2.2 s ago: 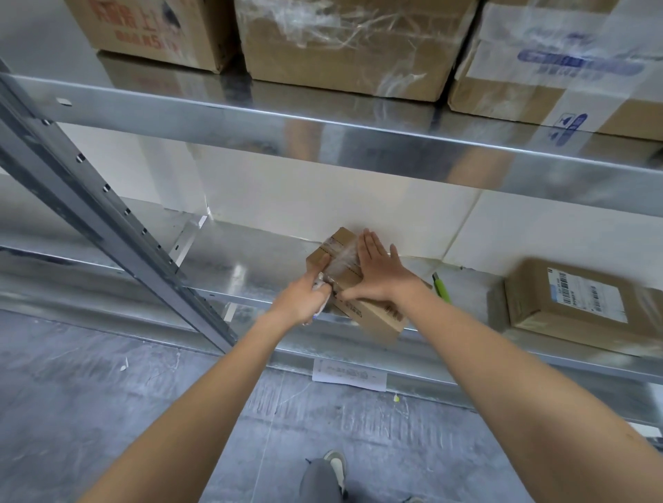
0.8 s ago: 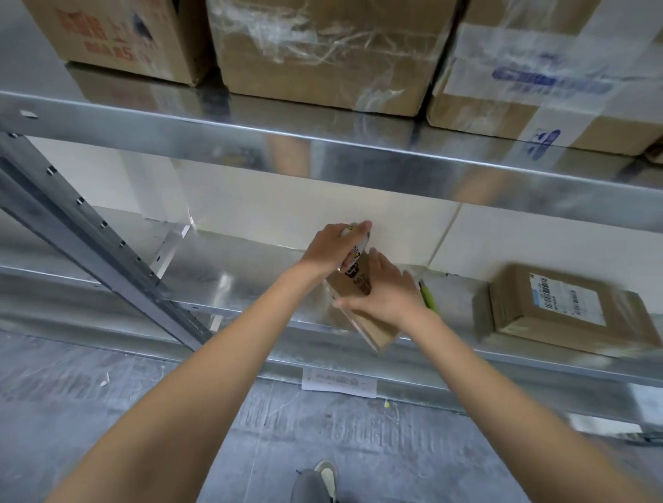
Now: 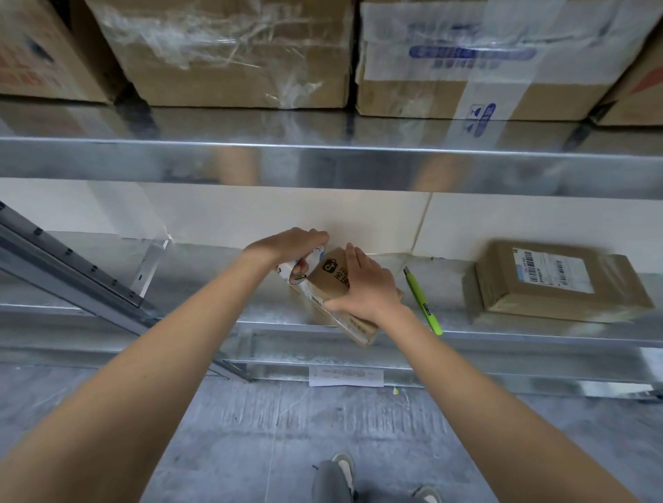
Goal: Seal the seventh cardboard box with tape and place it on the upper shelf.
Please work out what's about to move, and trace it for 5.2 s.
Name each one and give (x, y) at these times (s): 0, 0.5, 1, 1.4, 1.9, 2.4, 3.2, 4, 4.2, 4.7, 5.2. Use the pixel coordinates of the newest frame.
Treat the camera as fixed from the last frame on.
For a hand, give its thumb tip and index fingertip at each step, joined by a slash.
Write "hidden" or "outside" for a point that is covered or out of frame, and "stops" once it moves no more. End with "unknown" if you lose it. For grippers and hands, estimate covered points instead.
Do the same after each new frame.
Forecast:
cardboard box with black logo: (347, 294) (351, 292) (347, 297) (344, 313) (348, 314) (348, 314) (348, 313) (350, 320) stops
roll of clear tape: (300, 265) (303, 265) (297, 270) (311, 272) (317, 271) (318, 271) (318, 271) (318, 270) (319, 260) (334, 262) (309, 256)
green utility knife: (423, 301) (424, 302) (399, 258) (369, 267) (371, 273) (366, 285) (400, 317) stops
left hand: (323, 240)/(315, 263) (325, 238)/(315, 257) (324, 254)/(317, 268) (344, 264)/(337, 273) (349, 264)/(341, 272) (347, 264)/(337, 273) (344, 263)/(338, 273) (330, 253)/(337, 253) (336, 248)/(342, 242) (346, 262)/(332, 243) (335, 259)/(328, 252)
right hand: (321, 303)/(349, 240) (413, 265)/(431, 267) (403, 272)/(400, 278) (378, 279)/(364, 267) (379, 281)/(374, 296) (373, 294)/(358, 303) (331, 295)/(365, 257) (351, 241)/(342, 235) (338, 245)/(335, 242) (345, 246)/(346, 247) (329, 250)/(336, 247)

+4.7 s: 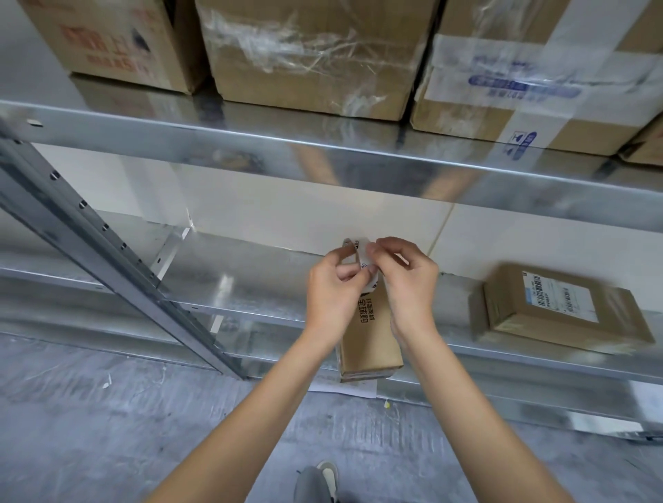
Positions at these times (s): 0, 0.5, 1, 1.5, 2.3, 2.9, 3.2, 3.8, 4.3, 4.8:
cardboard box with black logo: (369, 327) (369, 327) (356, 313) (368, 291) (385, 292) (384, 294) (384, 296) (384, 295) (371, 306) (378, 303)
roll of clear tape: (359, 263) (337, 255) (259, 257) (245, 281) stops
left hand: (370, 265)/(357, 245) (361, 260)/(355, 253) (276, 266)/(274, 253) (295, 272)/(286, 248) (327, 277)/(326, 267) (329, 275)/(331, 271) (331, 275)/(336, 272) (330, 273)/(334, 260) (330, 274)/(327, 272) (326, 273)/(332, 279)
right hand: (371, 250)/(373, 250) (356, 251)/(362, 249) (317, 289)/(377, 273) (377, 324)/(365, 265) (319, 317)/(352, 251) (317, 346)/(346, 278) (324, 366)/(349, 297) (407, 323)/(447, 295) (408, 282)/(436, 284) (341, 280)/(347, 255)

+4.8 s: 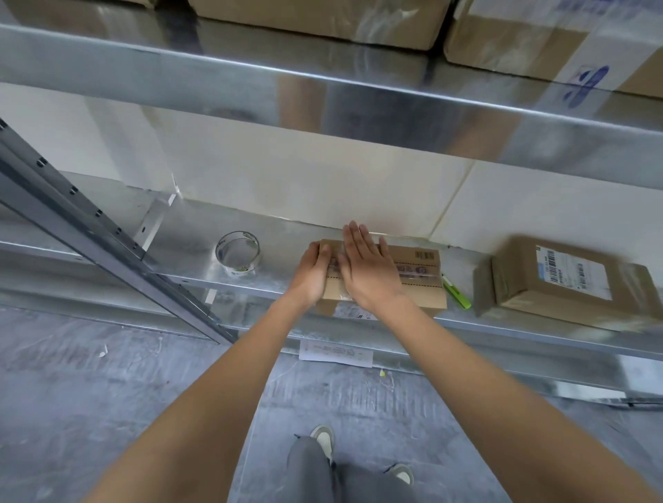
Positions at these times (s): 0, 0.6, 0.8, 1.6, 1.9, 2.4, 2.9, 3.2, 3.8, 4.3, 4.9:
cardboard box with black logo: (383, 278) (382, 279) (378, 277) (381, 267) (390, 270) (391, 271) (391, 275) (372, 278) (381, 285) (369, 277) (431, 350)
left hand: (326, 245)/(332, 251) (328, 243)/(335, 251) (325, 241)/(333, 247) (334, 233)/(338, 241) (332, 235)/(337, 240) (338, 231)/(340, 242) (325, 246)/(335, 247) (322, 244)/(324, 242) (320, 251)/(330, 253) (305, 261)/(311, 263) (307, 387)/(317, 353)
right hand: (342, 253)/(349, 226) (323, 343)/(342, 285) (381, 315)/(432, 274) (384, 239)/(403, 215) (342, 246)/(357, 225) (346, 301)/(356, 261) (431, 251)/(447, 275) (413, 248)/(442, 237) (332, 329)/(338, 292) (437, 286)/(429, 284) (652, 446)/(588, 367)

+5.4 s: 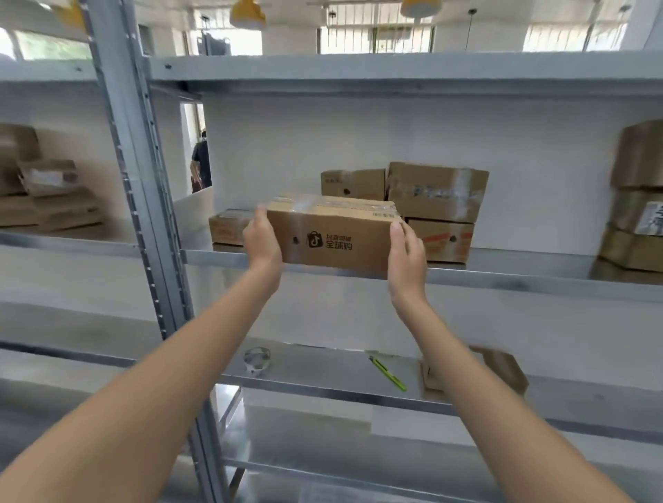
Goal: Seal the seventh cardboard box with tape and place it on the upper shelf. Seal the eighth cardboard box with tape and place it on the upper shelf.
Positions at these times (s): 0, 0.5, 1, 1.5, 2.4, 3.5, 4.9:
cardboard box with black logo: (331, 234) (278, 181) (314, 201) (318, 198) (284, 197) stops
plain cardboard box with white label: (487, 371) (487, 371) (487, 371) (487, 371) (487, 371) (472, 371) (335, 351)
left hand: (261, 206)/(282, 213) (192, 143)/(215, 157) (236, 173)/(243, 176) (250, 174)/(237, 175) (358, 311)/(362, 320) (434, 344)/(420, 353) (293, 339)/(292, 340)
right hand: (399, 222)/(394, 215) (307, 175)/(309, 168) (326, 192)/(325, 186) (325, 198)/(328, 198) (476, 353)/(480, 351) (519, 360)/(530, 373) (372, 345)/(371, 346)

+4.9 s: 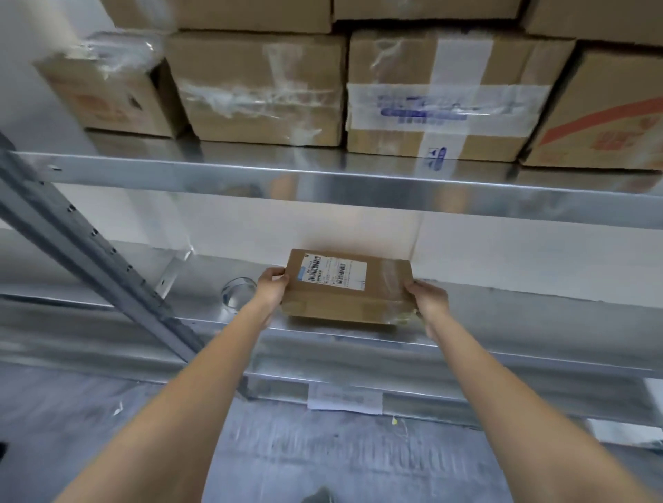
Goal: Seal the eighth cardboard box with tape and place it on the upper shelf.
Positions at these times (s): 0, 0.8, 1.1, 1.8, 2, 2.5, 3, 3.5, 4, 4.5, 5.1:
plain cardboard box with white label: (349, 286) (337, 289) (329, 281) (329, 292) (324, 284) (332, 299) (317, 297) (307, 294) stops
roll of clear tape: (238, 294) (238, 294) (238, 294) (238, 294) (238, 294) (238, 294) (230, 299) (263, 273) (327, 316) (344, 333) (347, 329)
left hand: (286, 275)/(286, 273) (276, 285)/(285, 274) (260, 259)/(275, 268) (266, 278)/(266, 268) (260, 262)/(267, 267) (273, 301)/(274, 290) (226, 327)/(235, 302) (267, 271)/(269, 272) (327, 305)/(327, 314) (348, 321)/(351, 341) (349, 313)/(353, 348)
right hand: (405, 282)/(404, 283) (389, 294)/(387, 290) (389, 258)/(389, 284) (385, 287)/(385, 290) (383, 271)/(382, 287) (381, 309)/(388, 307) (369, 308)/(376, 307) (341, 276)/(359, 267) (327, 300)/(325, 299) (361, 281)/(362, 288) (373, 274)/(379, 277)

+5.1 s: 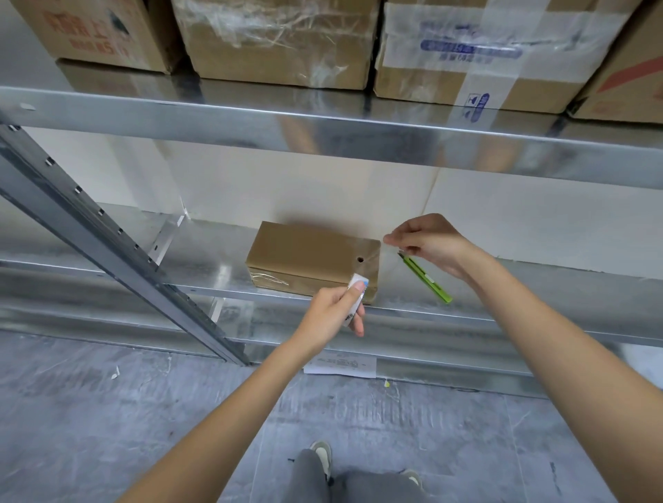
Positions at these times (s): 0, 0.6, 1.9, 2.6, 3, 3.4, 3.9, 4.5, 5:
roll of clear tape: (355, 297) (360, 299) (342, 298) (330, 313) (326, 317) (323, 320) (322, 318) (355, 258) (348, 264)
left hand: (359, 280)/(363, 316) (359, 289)/(360, 318) (344, 296)/(331, 265) (349, 312)/(328, 270) (351, 325)/(328, 270) (350, 329)/(328, 272) (354, 325)/(331, 269) (356, 262)/(355, 265) (352, 258)/(345, 257)
right hand: (384, 241)/(390, 244) (376, 214)/(385, 218) (360, 256)/(365, 254) (381, 250)/(378, 255) (344, 297)/(355, 248) (338, 314)/(326, 287) (341, 319)/(362, 251) (365, 282)/(365, 278) (341, 308)/(370, 258)

